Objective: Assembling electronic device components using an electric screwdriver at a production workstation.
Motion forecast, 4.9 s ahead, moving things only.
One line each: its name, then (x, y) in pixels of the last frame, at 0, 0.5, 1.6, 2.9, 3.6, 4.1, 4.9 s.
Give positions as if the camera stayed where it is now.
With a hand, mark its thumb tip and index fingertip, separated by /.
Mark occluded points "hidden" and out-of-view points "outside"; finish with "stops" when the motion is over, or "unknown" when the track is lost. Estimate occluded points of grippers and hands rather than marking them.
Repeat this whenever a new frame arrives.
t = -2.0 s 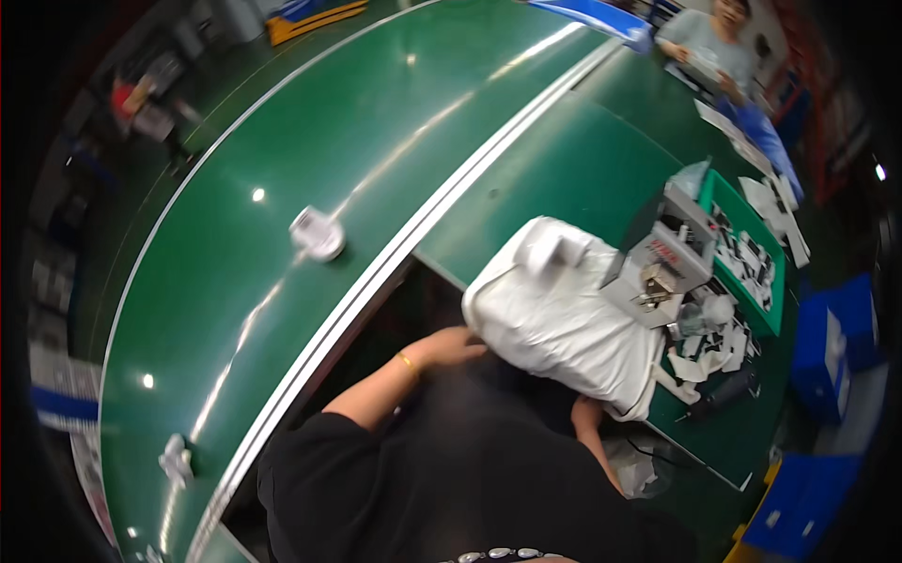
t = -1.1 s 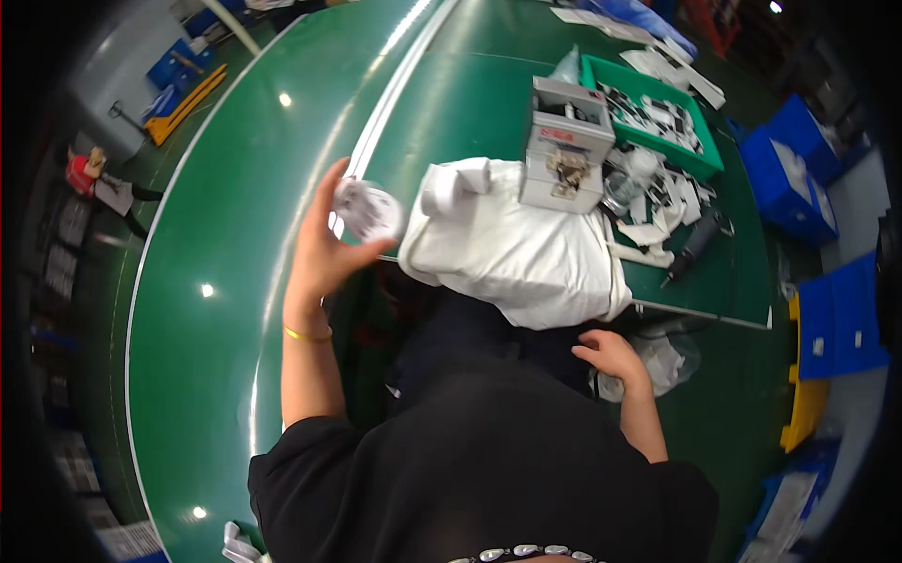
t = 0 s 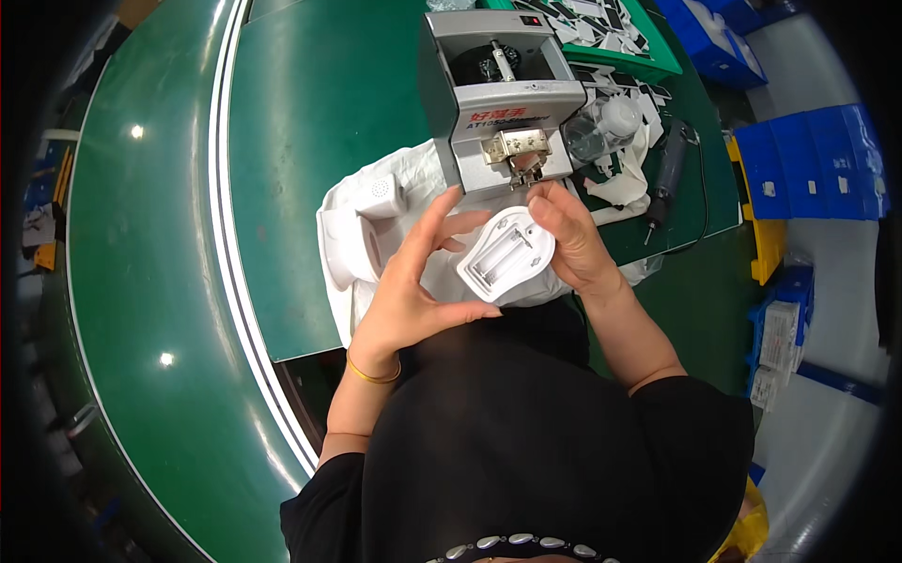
white plastic device housing: (505, 255) (504, 297) (511, 285) (517, 286) (531, 302) (529, 292) (478, 274)
white battery cover: hidden hidden (638, 178) (534, 303) (541, 322) (540, 307) (490, 283)
left hand: (499, 312)/(457, 186) (509, 356)/(510, 242) (535, 324)/(498, 243) (539, 322)/(503, 247) (532, 317)/(495, 248) (549, 339)/(509, 249) (503, 307)/(471, 240)
right hand: (540, 199)/(524, 197) (522, 244)/(505, 237) (640, 186)/(635, 174) (537, 292)/(524, 265) (549, 306)/(529, 261) (543, 288)/(523, 259) (654, 160)/(648, 161)

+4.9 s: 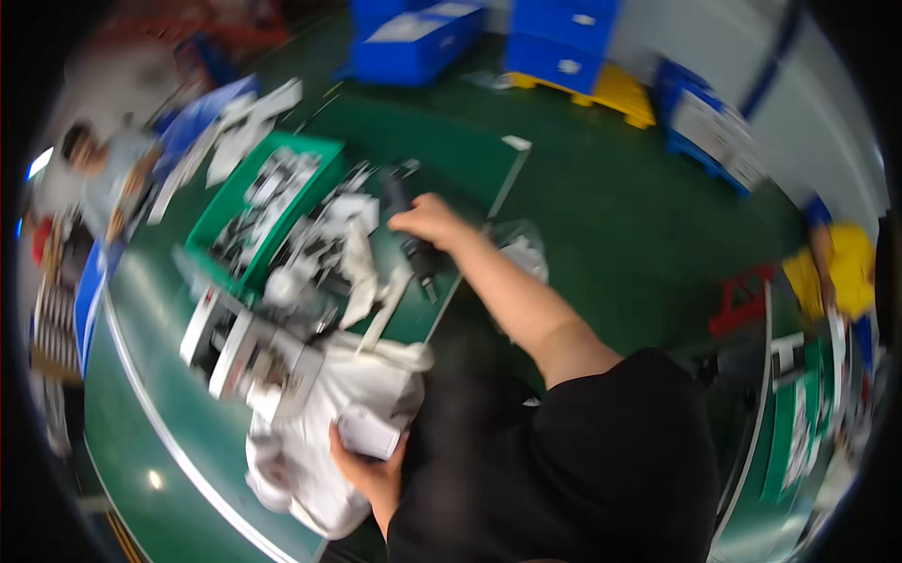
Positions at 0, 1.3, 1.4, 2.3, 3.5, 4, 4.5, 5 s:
dark electric screwdriver: (409, 229) (416, 223) (414, 223) (412, 225) (177, 349) (162, 432) (220, 428) (252, 431)
white battery cover: (371, 435) hidden hidden hidden (390, 425) stops
left hand: (401, 437)/(328, 425) (385, 426)/(349, 413) (386, 428)/(351, 416) (384, 429)/(350, 419) (416, 428)/(374, 411) stops
right hand: (394, 224)/(401, 224) (388, 222)/(395, 219) (388, 223)/(395, 220) (386, 225)/(393, 224) (199, 352)/(173, 321) (216, 420)/(176, 397) (253, 424)/(227, 396) (285, 432)/(263, 403)

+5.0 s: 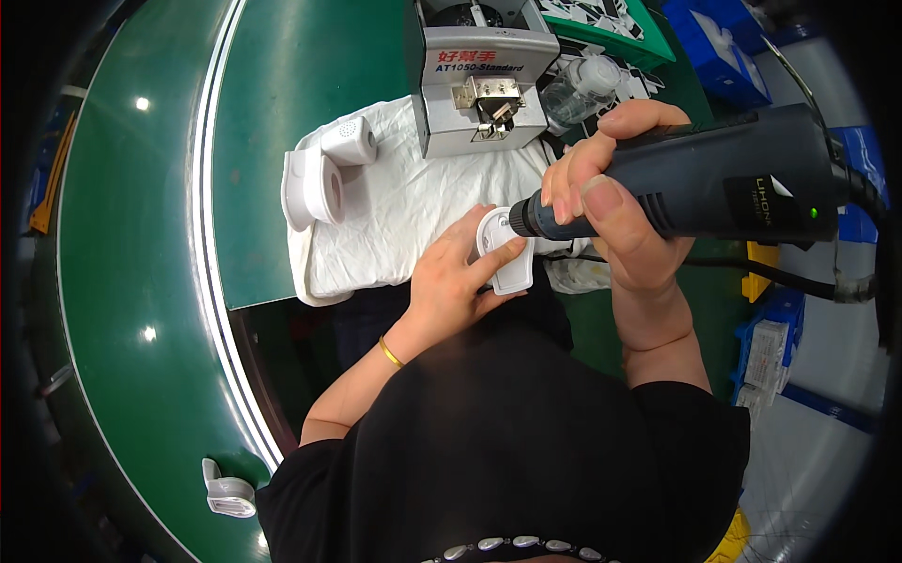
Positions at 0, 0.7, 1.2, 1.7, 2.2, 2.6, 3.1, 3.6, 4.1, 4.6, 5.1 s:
white plastic device housing: (505, 251) (503, 251) (503, 251) (466, 264) (144, 205) (149, 157) stops
white plastic device housing: (228, 491) (228, 491) (228, 491) (228, 491) (228, 491) (228, 491) (211, 347) (561, 258) (531, 222) (522, 231) (512, 235)
dark electric screwdriver: (684, 180) (662, 170) (695, 141) (631, 158) (625, 151) (637, 149) (659, 146) (648, 147) (663, 147) stops
left hand: (514, 288)/(523, 242) (515, 289)/(525, 242) (503, 284)/(526, 255) (403, 275)/(423, 248) (174, 205)/(160, 215) (168, 372)/(139, 379) (166, 329)/(155, 297) (361, 201)/(445, 181) (421, 215)/(435, 167) (430, 227)/(441, 181) (477, 263)/(461, 179)
right hand: (574, 187)/(592, 136) (563, 180)/(577, 134) (694, 101)/(680, 83) (659, 121)/(644, 116) (656, 116)/(641, 111) (662, 115)/(648, 117) (658, 115)/(654, 119) (652, 116)/(649, 129) (606, 91)/(613, 78) (590, 82)/(594, 64) (639, 103)/(662, 71)

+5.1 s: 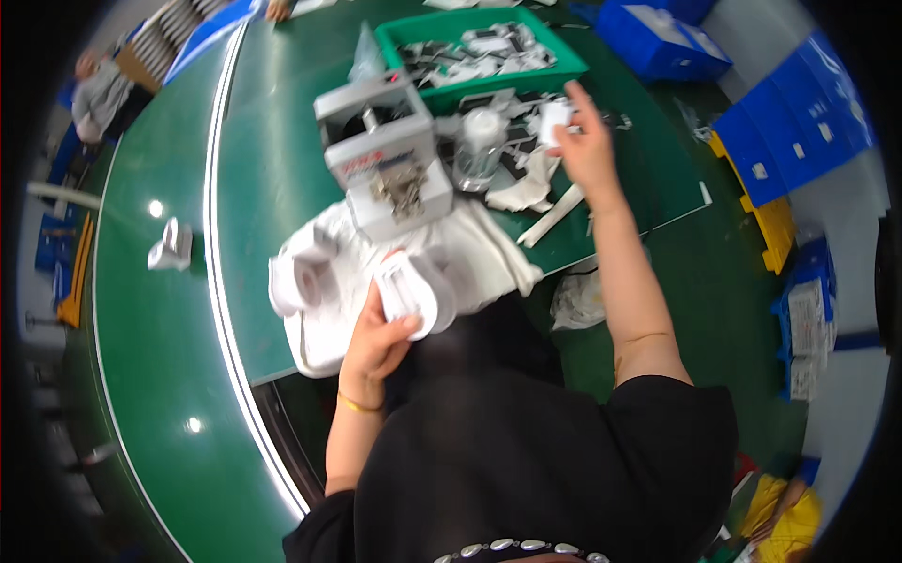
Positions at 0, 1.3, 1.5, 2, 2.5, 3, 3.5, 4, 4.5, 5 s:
white plastic device housing: (413, 291) (409, 310) (399, 306) (385, 263) (363, 270) (383, 285) (395, 288) (446, 290) (428, 297) (430, 308)
dark electric screwdriver: (604, 161) (604, 161) (604, 161) (604, 161) (604, 161) (604, 161) (604, 161) (604, 161) (612, 158) (463, 78)
white battery cover: (555, 122) (442, 295) (432, 269) (452, 235) (416, 251) (406, 292) (410, 303) (449, 299) (433, 305) (436, 319)
left hand: (418, 319)/(404, 253) (422, 323)/(390, 259) (392, 305)/(386, 244) (417, 283)/(377, 228) (355, 268)/(352, 223) (377, 281)/(370, 233) (404, 288)/(380, 233) (479, 335)/(427, 245) (466, 337)/(407, 256) (452, 341)/(441, 286)
right hand: (556, 130)/(568, 89) (436, 292)/(433, 284) (428, 256)/(424, 254) (459, 211)/(450, 215) (421, 224)/(410, 199) (408, 274)/(401, 252) (412, 276)/(402, 213) (469, 235)/(467, 185) (604, 150)/(610, 138) (460, 95)/(475, 26)

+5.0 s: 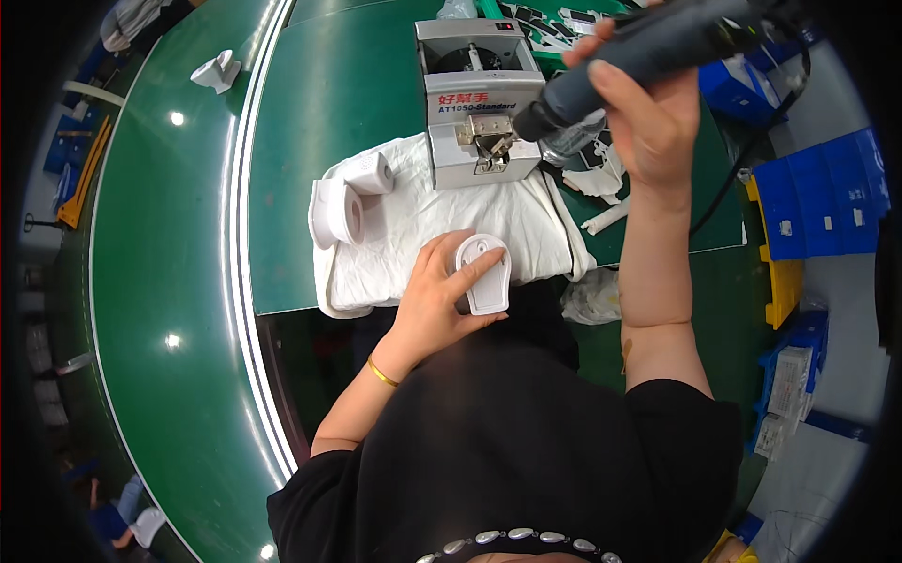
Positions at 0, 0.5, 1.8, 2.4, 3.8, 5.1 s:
white plastic device housing: (483, 273) (479, 275) (482, 278) (481, 295) (272, 229) (184, 202)
dark electric screwdriver: (645, 59) (537, 51) (598, 175) (518, 153) (650, 173) (659, 169)
left hand: (494, 312)/(503, 252) (489, 311)/(497, 260) (489, 310)/(495, 262) (487, 304)/(479, 264) (288, 258)/(253, 237) (360, 231)/(322, 174)
right hand: (609, 70)/(637, 12) (489, 49)/outside (477, 213)/(502, 152) (455, 209)/(475, 152) (662, 155)/(681, 155) (447, 98)/(472, 83)

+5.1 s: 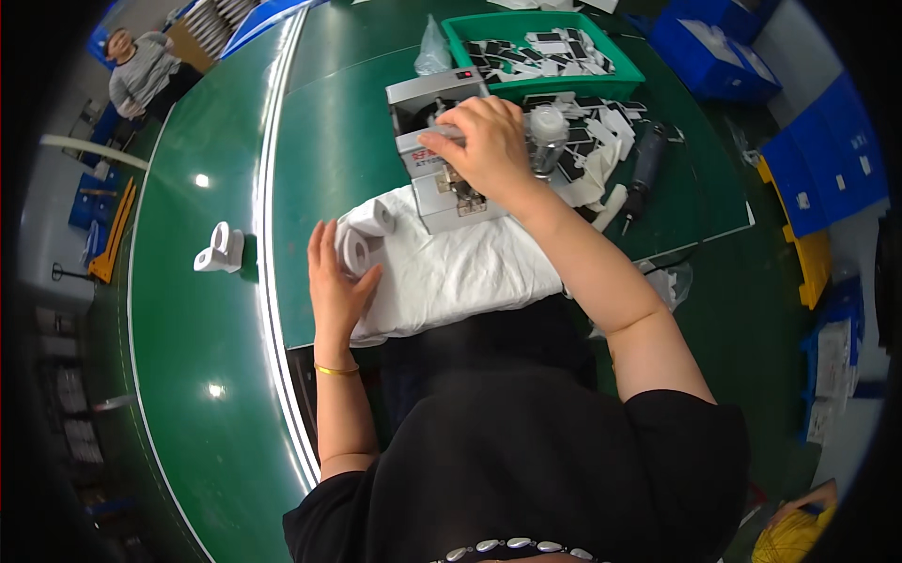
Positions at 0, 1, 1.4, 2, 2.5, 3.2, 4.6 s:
white plastic device housing: (361, 239) (589, 302) (549, 288) (566, 303) (558, 307) (554, 302) (541, 313)
white battery cover: (445, 131) (589, 342) (549, 294) (551, 307) (542, 312) (539, 307) (536, 331)
left hand: (373, 268)/(335, 221) (556, 310)/(582, 267) (545, 285)/(552, 248) (552, 287)/(552, 265) (549, 289)/(554, 261) (546, 286)/(552, 259) (538, 308)/(540, 266)
right hand: (425, 143)/(446, 125) (588, 318)/(586, 278) (543, 304)/(571, 271) (556, 321)/(584, 278) (552, 324)/(565, 288) (545, 317)/(564, 280) (546, 333)/(560, 279)

